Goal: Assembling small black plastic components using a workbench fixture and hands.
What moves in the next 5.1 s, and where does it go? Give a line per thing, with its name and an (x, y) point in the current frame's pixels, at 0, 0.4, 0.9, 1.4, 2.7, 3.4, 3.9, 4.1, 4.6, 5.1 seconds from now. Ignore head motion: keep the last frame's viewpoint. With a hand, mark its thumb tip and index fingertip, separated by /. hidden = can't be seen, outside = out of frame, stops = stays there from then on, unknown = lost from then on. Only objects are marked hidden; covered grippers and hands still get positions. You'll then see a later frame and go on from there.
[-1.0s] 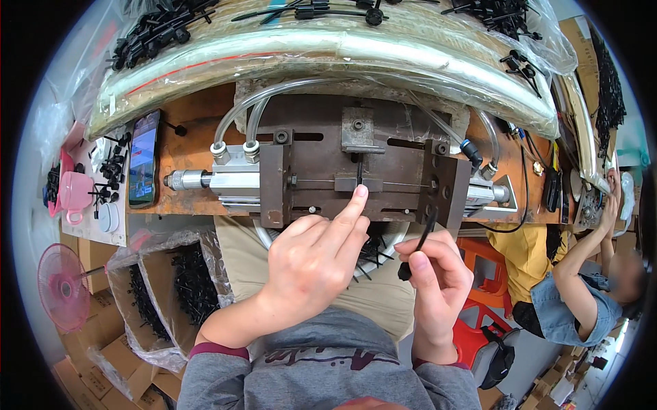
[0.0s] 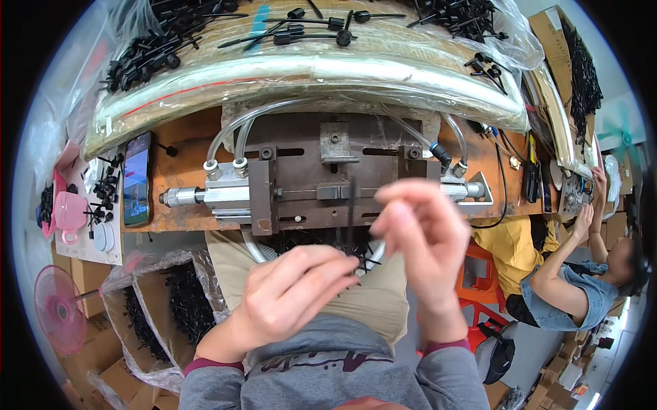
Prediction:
black plastic stem with knob: (351, 220) (338, 187) (338, 182) (341, 217) hidden hidden hidden hidden hidden hidden
black plastic stem with knob: hidden hidden hidden hidden (338, 183) (343, 208) hidden hidden hidden hidden
black plastic stem with knob: hidden hidden hidden (385, 8) (404, 254) (426, 217) (340, 188) (340, 187) (339, 187) hidden
black plastic stem with knob: hidden hidden hidden outside (463, 241) (469, 231) (431, 238) (403, 247) (364, 219) (328, 243)
left hand: (344, 277)/(349, 254) (338, 249)/(340, 232) (337, 244)/(339, 229) (350, 288)/(346, 264) (335, 248)/(338, 228) (342, 270)/(343, 251) (336, 247)/(338, 230) (336, 245)/(337, 228) (334, 242)/(336, 229) (331, 272)/(335, 250)
right hand: (382, 205)/(384, 200) (293, 42)/(322, 4) (290, 27)/(276, 22) outside (451, 248)/(437, 239) (462, 234)/(450, 212) (410, 285)/(441, 236) (376, 281)/(396, 255) (372, 269)/(366, 249) (336, 286)/(337, 269)

